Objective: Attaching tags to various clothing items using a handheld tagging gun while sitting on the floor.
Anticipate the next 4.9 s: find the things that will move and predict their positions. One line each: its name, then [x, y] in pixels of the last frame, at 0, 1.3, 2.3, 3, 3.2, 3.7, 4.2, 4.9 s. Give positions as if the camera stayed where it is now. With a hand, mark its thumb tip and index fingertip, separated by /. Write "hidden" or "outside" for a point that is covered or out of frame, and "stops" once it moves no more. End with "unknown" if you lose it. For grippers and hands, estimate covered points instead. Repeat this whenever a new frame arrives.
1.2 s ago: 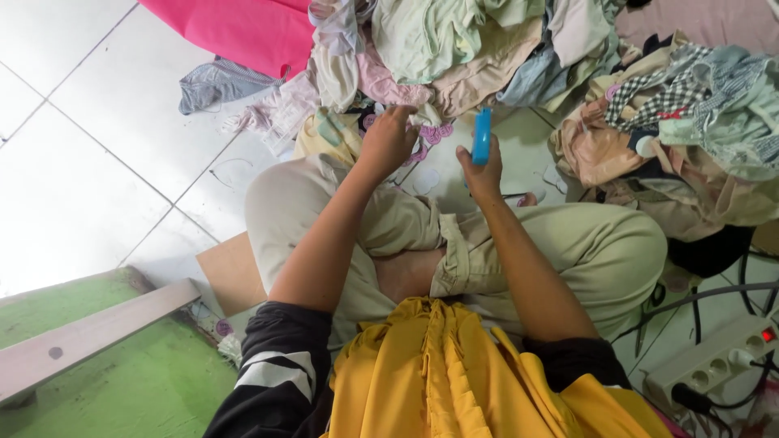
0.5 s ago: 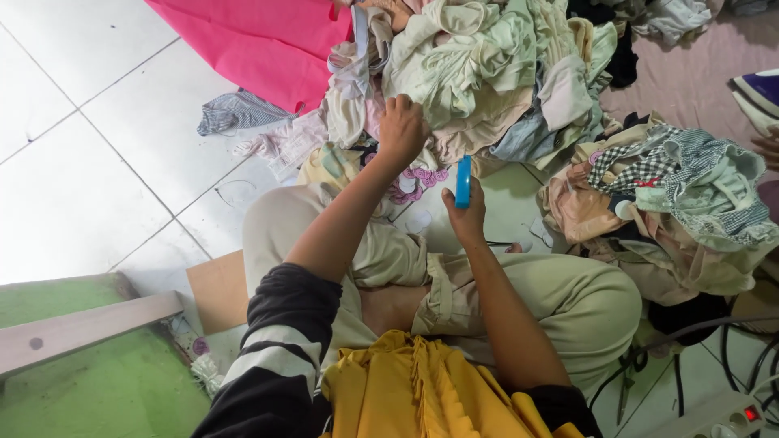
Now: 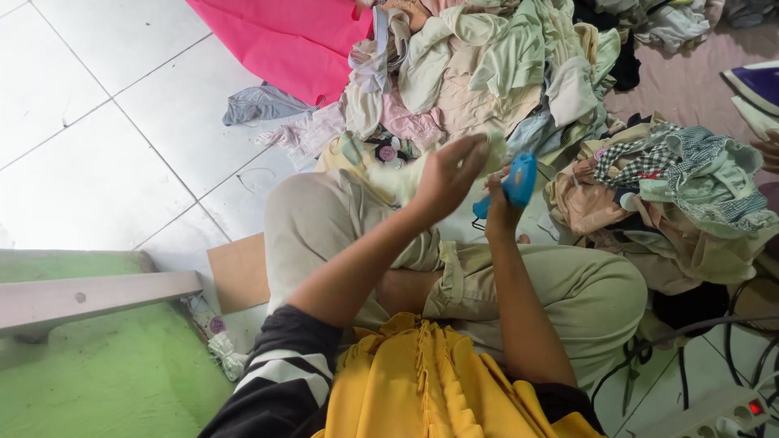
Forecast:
blue tagging gun: [517, 183] [598, 206] [577, 198] [552, 194] [532, 194] [460, 213] [451, 219] [487, 193]
pale green underwear: [411, 174] [488, 202] [477, 202] [473, 207] [472, 208] [475, 209] [469, 201] [445, 192]
left hand: [483, 145]/[487, 139] [431, 175]/[427, 162] [419, 174]/[418, 175] [423, 180]/[421, 179] [423, 185]/[420, 182] [418, 185]/[416, 182] [414, 179]/[412, 171] [411, 172]/[412, 170]
right hand: [495, 174]/[504, 169] [558, 195]/[578, 189] [545, 199]/[568, 191] [546, 201]/[557, 197] [532, 199]/[541, 192] [444, 225]/[448, 213] [441, 229]/[446, 206] [466, 199]/[471, 199]

